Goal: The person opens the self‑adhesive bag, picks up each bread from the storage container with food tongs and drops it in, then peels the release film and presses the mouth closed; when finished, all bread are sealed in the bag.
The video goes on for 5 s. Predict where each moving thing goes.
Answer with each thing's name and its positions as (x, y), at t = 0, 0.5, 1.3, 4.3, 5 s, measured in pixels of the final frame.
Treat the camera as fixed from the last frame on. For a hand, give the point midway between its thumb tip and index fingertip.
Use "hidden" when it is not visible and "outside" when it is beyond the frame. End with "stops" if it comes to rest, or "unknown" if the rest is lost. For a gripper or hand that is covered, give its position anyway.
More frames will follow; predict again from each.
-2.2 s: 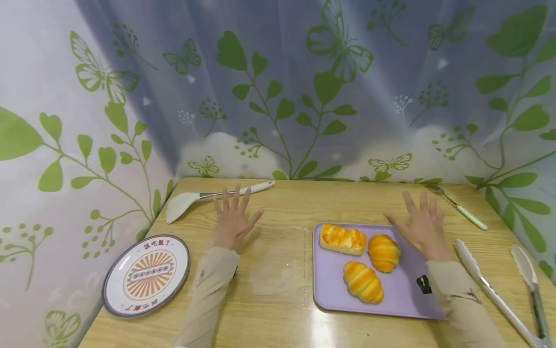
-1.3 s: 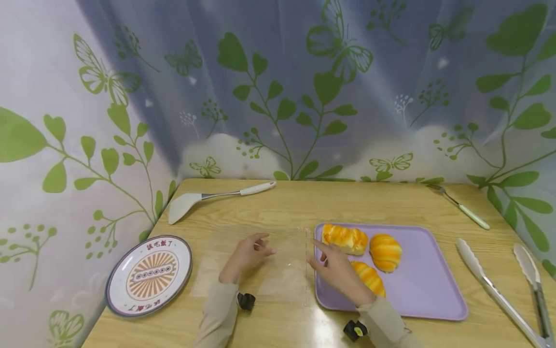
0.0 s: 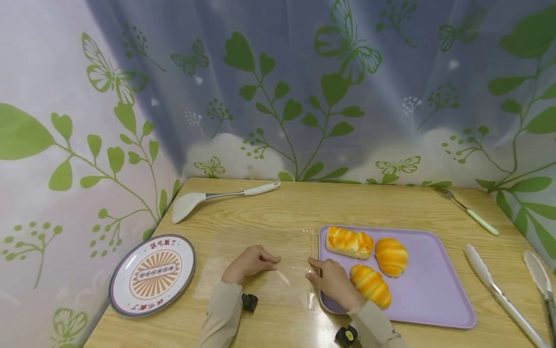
clear plastic bag: (261, 266) (262, 265) (263, 253) stops
white-tipped metal food tongs: (524, 297) (524, 297) (524, 297) (505, 286) (445, 283)
left hand: (279, 259) (277, 261) (265, 237) (259, 237) (259, 238)
right hand: (306, 262) (305, 263) (305, 262) (495, 295) (453, 284)

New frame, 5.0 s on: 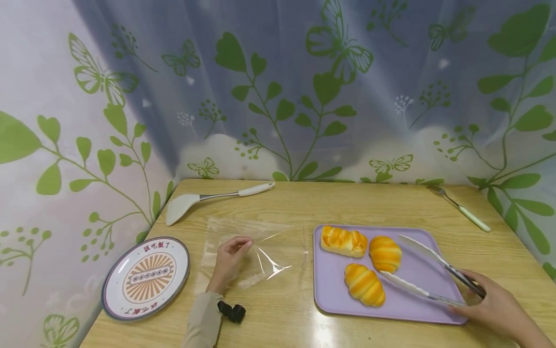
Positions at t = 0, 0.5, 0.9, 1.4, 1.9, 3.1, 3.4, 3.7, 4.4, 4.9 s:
white-tipped metal food tongs: (437, 280) (432, 280) (428, 270) (368, 263) (325, 258) (306, 259) (313, 257) (312, 260) (296, 257) (297, 253)
round striped bread roll: (386, 254) (384, 254) (382, 238) (323, 244) (285, 251) (269, 261) (271, 261) (269, 262) (253, 258) (254, 256)
left hand: (253, 238) (255, 239) (256, 239) (257, 239) (257, 240) (261, 242) (261, 242) (262, 242) (265, 237) (265, 235)
right hand: (445, 281) (440, 281) (436, 273) (379, 265) (338, 258) (318, 256) (325, 254) (327, 254) (311, 255) (310, 252)

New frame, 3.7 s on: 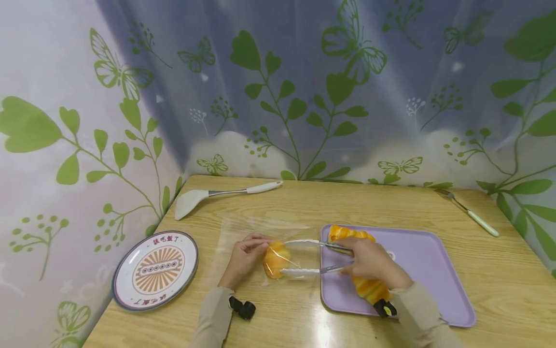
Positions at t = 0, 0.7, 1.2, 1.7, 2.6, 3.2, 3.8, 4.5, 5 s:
white-tipped metal food tongs: (321, 257) (306, 255) (307, 251) (313, 248) (295, 254) (287, 258) (272, 257) (273, 258) (289, 258)
round striped bread roll: (276, 259) (261, 254) (262, 252) (264, 249) (251, 263) (243, 267) (228, 251) (230, 249) (235, 253)
right hand: (334, 253) (319, 254) (318, 251) (322, 248) (310, 253) (301, 256) (286, 257) (287, 256) (303, 254)

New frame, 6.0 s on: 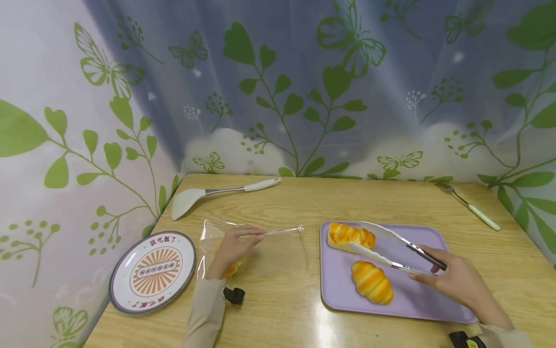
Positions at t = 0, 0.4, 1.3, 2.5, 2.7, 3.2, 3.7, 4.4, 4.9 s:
white-tipped metal food tongs: (399, 254) (402, 252) (370, 253) (338, 246) (335, 250) (326, 246) (318, 250) (321, 250) (319, 242)
rectangular bread loaf: (351, 237) (351, 237) (323, 244) (294, 239) (290, 247) (283, 245) (275, 250) (279, 248) (279, 238)
left hand: (266, 232) (265, 232) (264, 233) (264, 234) (265, 233) (264, 234) (272, 235) (272, 235) (275, 239)
right hand: (406, 257) (413, 255) (380, 253) (351, 245) (348, 247) (339, 244) (330, 247) (333, 249) (333, 239)

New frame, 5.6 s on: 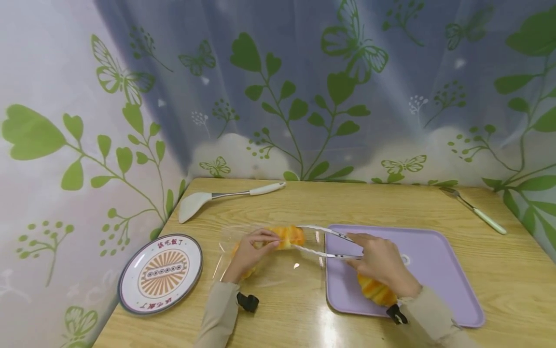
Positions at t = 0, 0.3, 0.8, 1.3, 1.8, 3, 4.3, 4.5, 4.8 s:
white-tipped metal food tongs: (332, 244) (335, 246) (390, 264) (424, 294) (435, 312) (340, 253) (311, 250) stops
striped croissant: (376, 288) (376, 288) (376, 288) (376, 288) (378, 283) (295, 251) (272, 263) stops
right hand: (343, 244) (349, 248) (397, 268) (435, 294) (445, 311) (354, 252) (326, 241) stops

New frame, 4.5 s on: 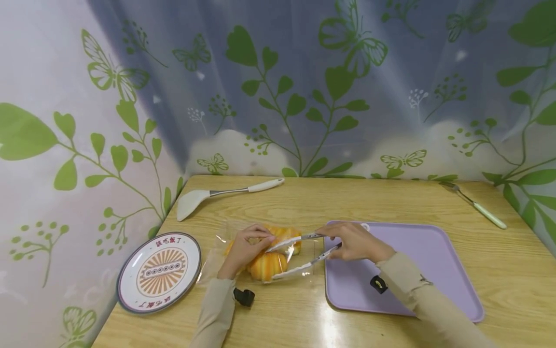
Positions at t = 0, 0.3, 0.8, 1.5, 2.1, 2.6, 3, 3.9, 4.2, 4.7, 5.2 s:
clear plastic bag: (261, 252) (260, 253) (260, 253) (261, 253) (259, 253) (259, 254) (260, 255) (261, 253) (261, 253) (276, 250) (289, 218)
white-tipped metal food tongs: (308, 250) (310, 249) (361, 240) (425, 250) (498, 266) (510, 274) (526, 285) stops
round striped bread roll: (233, 255) (233, 255) (233, 255) (233, 255) (233, 255) (233, 255) (233, 255) (233, 255) (233, 255) (270, 269) (317, 243)
rectangular bread loaf: (281, 239) (281, 239) (281, 239) (281, 239) (281, 239) (281, 239) (281, 239) (281, 239) (281, 239) (279, 224) (276, 206)
striped croissant: (268, 265) (267, 263) (267, 263) (267, 263) (267, 263) (267, 263) (267, 263) (267, 263) (267, 263) (282, 253) (304, 214)
left hand: (275, 236) (275, 237) (274, 236) (273, 236) (273, 236) (273, 234) (281, 219) (292, 218) (292, 223) (283, 202) (252, 188)
right hand: (320, 241) (324, 240) (366, 235) (432, 257) (495, 275) unknown

